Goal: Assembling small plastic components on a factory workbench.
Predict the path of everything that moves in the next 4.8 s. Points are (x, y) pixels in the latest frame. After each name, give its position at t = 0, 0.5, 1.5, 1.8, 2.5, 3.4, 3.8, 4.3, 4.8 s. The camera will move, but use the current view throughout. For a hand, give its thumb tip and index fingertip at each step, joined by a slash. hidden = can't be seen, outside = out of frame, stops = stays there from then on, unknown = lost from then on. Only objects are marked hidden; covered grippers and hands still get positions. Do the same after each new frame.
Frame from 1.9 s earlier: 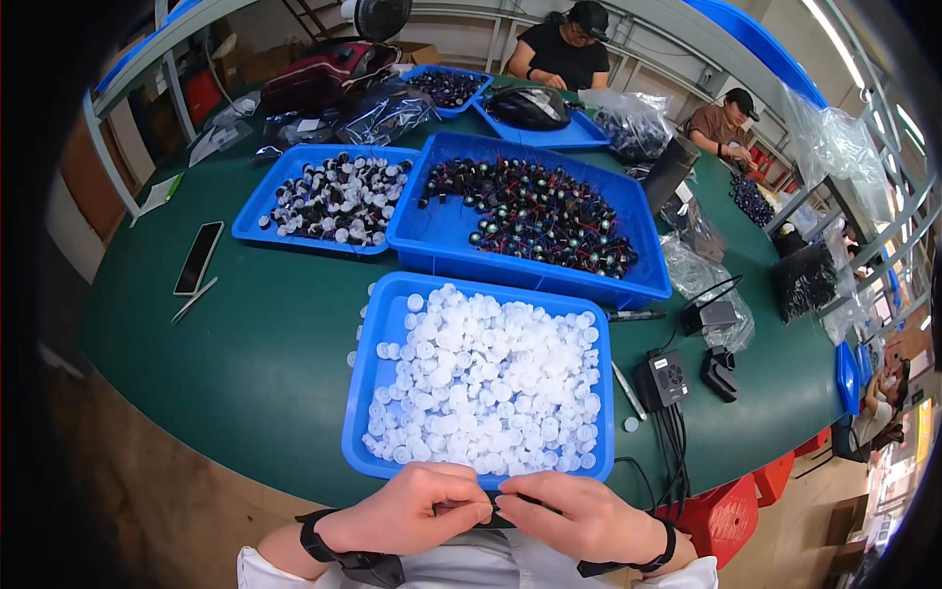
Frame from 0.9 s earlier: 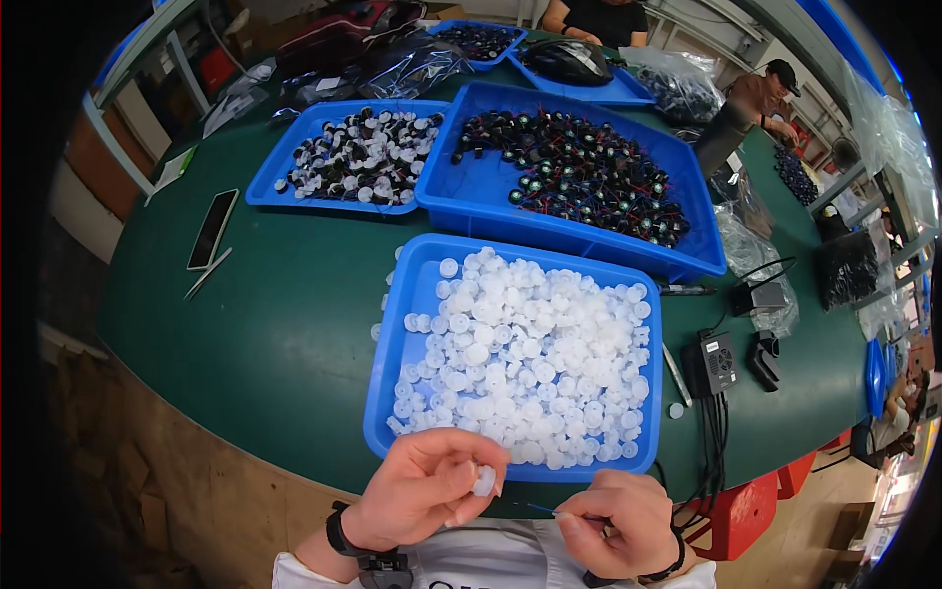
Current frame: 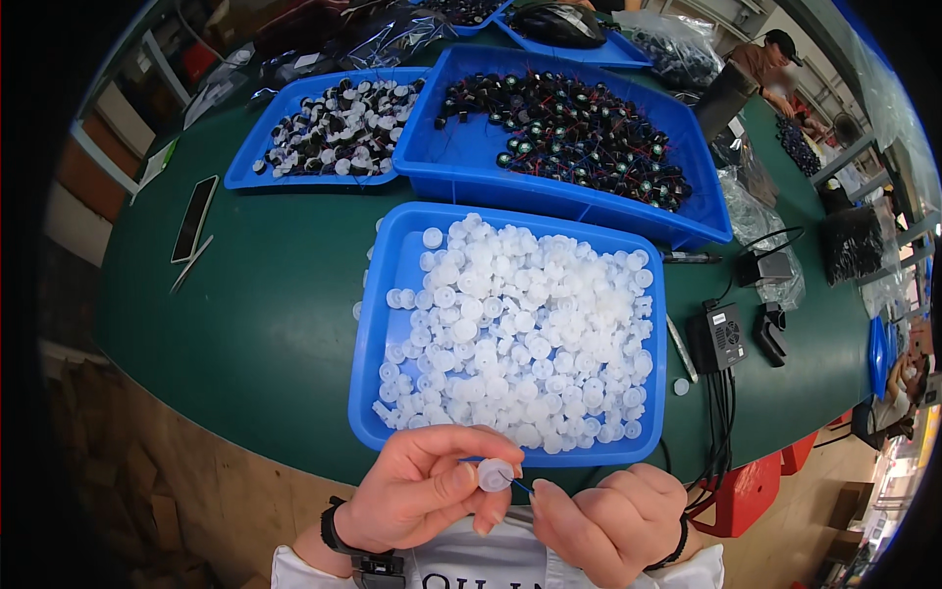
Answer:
translucent white plastic cap: (495, 474) (496, 472) (498, 472) (502, 473) (504, 472) (508, 474) (509, 467) (509, 459) (512, 451)
left hand: (465, 469)/(513, 448) (471, 468)/(513, 443) (479, 468)/(506, 450) (485, 474)/(509, 450) (484, 465)/(509, 458) (491, 474)/(515, 450) (490, 458)/(515, 451) (492, 458)/(513, 445) (492, 447)/(513, 437)
right hand: (564, 501)/(558, 485) (559, 497)/(555, 481) (565, 507)/(552, 485) (571, 512)/(554, 481) (566, 505)/(549, 478) (555, 493)/(540, 468) (554, 478)/(545, 467) (544, 466)/(546, 461) (543, 464)/(547, 456)

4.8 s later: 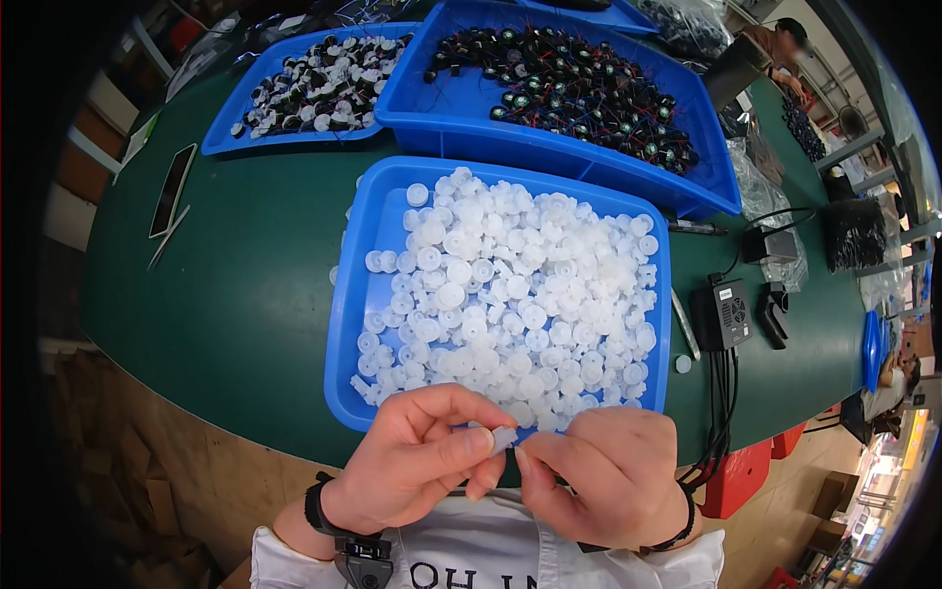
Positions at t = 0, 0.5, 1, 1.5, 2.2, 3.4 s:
black round component with wires: hidden hidden hidden (579, 461) (572, 475) (556, 473)
left hand: (479, 433)/(504, 421) (467, 431)/(492, 410) (474, 439)/(503, 413) (459, 431)/(489, 410) (468, 446)/(494, 410) (467, 430)/(497, 411)

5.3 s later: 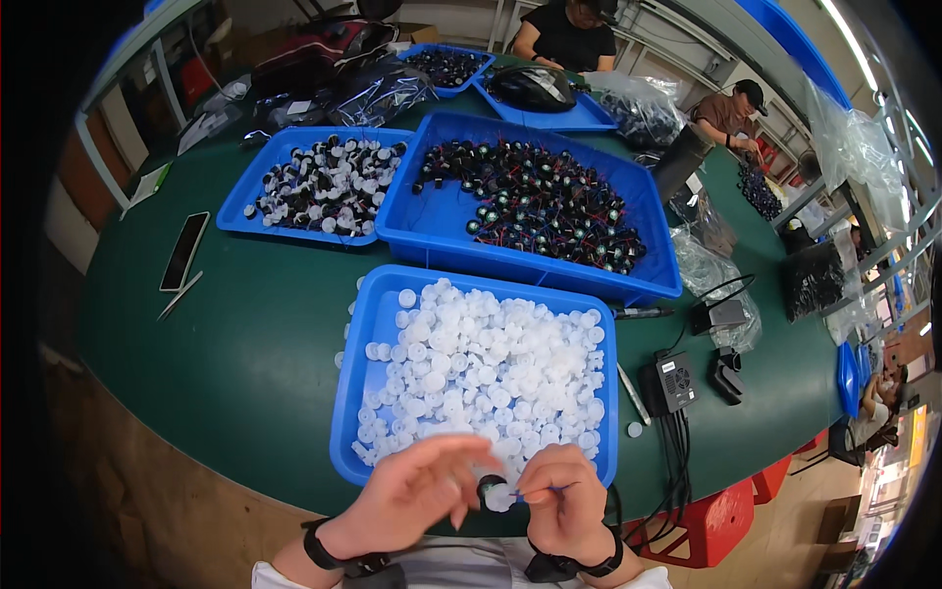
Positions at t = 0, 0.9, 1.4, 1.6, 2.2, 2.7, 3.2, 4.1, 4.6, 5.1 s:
translucent white plastic cap: (500, 498) (489, 514) (499, 529) (501, 522) (497, 546) (508, 535) (532, 518) (555, 506) (515, 547) (501, 539)
black round component with wires: (489, 487) (478, 503) (486, 522) (488, 515) (496, 520) (503, 525) (518, 513) (549, 502) (509, 539) (498, 531)
left hand: (477, 495)/(487, 458) (473, 518)/(491, 488) (470, 523)/(488, 496) (480, 529)/(493, 495) (479, 557)/(489, 476) (480, 549)/(459, 504) (515, 520)/(485, 512) (500, 524)/(474, 502) (497, 554)/(504, 481) (491, 532)/(501, 467)
right hand: (515, 481)/(528, 479) (504, 510)/(501, 502) (511, 515)/(509, 515) (508, 514)/(514, 511) (489, 557)/(478, 523) (507, 548)/(496, 509) (543, 535)/(507, 492) (587, 509)/(542, 498) (491, 567)/(486, 518) (495, 542)/(495, 505)

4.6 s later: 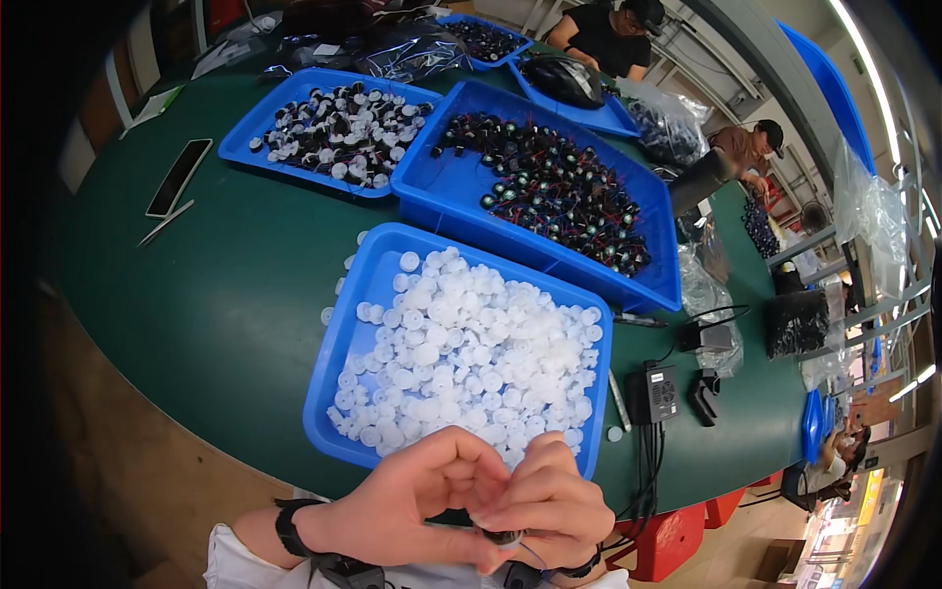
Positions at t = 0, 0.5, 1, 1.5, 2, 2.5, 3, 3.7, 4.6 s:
translucent white plastic cap: (509, 543) (492, 534) (501, 542) (516, 548) (535, 531) (509, 526) (486, 521) (488, 540) hidden
black round component with wires: (503, 535) (490, 525) (500, 532) (513, 539) (531, 524) (479, 508) (484, 513) (487, 535) hidden
left hand: (489, 549)/(503, 472) (485, 526)/(502, 456) (468, 527)/(477, 471) (481, 538)/(462, 483) (478, 535)/(495, 474) (466, 507)/(475, 453) (466, 508)/(481, 462) (466, 528)/(484, 464) (325, 282)/(330, 256)
right hand: (478, 563)/(483, 510) (481, 536)/(490, 497) (479, 558)/(483, 505) (486, 569)/(489, 520) (497, 554)/(502, 514) (459, 522)/(477, 476) (458, 532)/(478, 491) (476, 546)/(479, 513) (443, 189)/(451, 197)

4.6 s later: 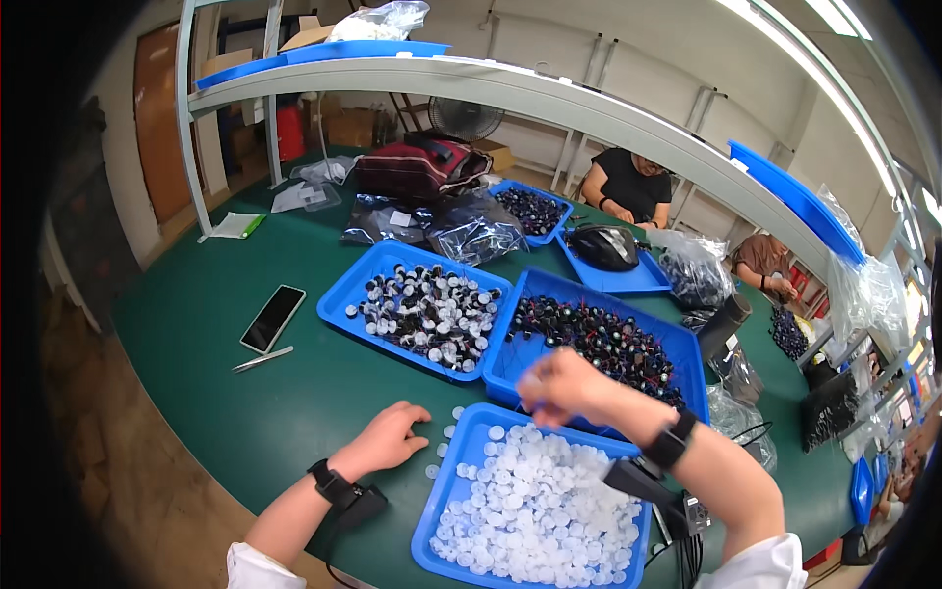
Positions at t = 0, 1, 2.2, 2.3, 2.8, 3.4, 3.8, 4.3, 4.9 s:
translucent white plastic cap: (450, 431) (440, 488) hidden hidden hidden (509, 555) (523, 569) (522, 567) (527, 573)
black round component with wires: hidden hidden (588, 559) (582, 573) (570, 581) (593, 578) (601, 588) outside outside
left hand: (421, 442)/(424, 421) (422, 485)/(440, 467) (565, 573)/outside (565, 576)/outside (551, 584)/outside (511, 556)/(530, 548) (520, 573)/(540, 555) (512, 565)/(531, 552) (503, 565)/(526, 561)
right hand: (525, 386)/(527, 386) (578, 375)/(573, 368) (581, 540)/(594, 509) (581, 553)/(592, 527) outside/(574, 548) (575, 579)/(577, 568) outside/(577, 583) outside outside

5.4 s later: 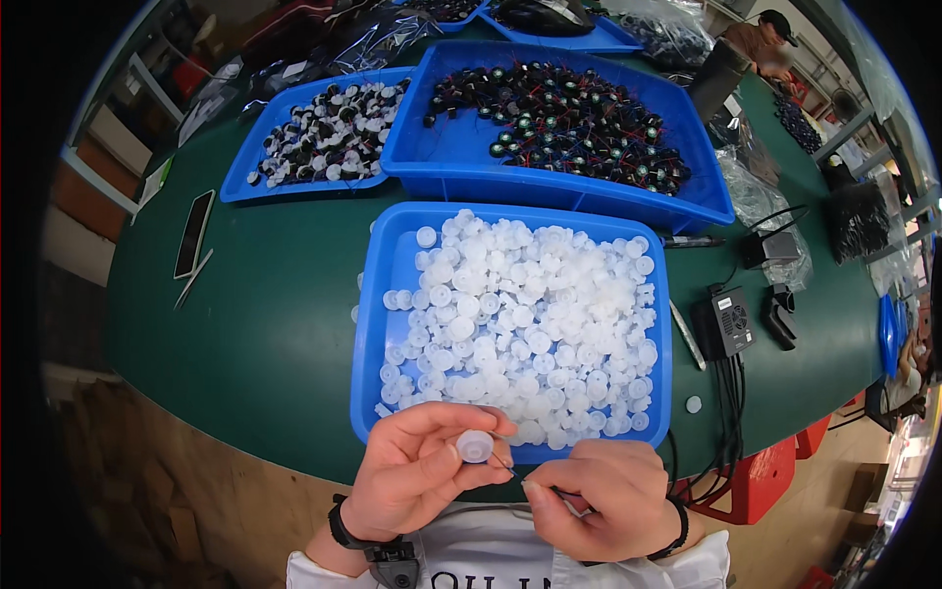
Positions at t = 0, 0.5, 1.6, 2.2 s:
translucent white plastic cap: (474, 446) (479, 457) (482, 457) (487, 464)
left hand: (449, 446)/(481, 418) (452, 462)/(489, 431) (467, 463)/(491, 430) (471, 476)/(495, 431)

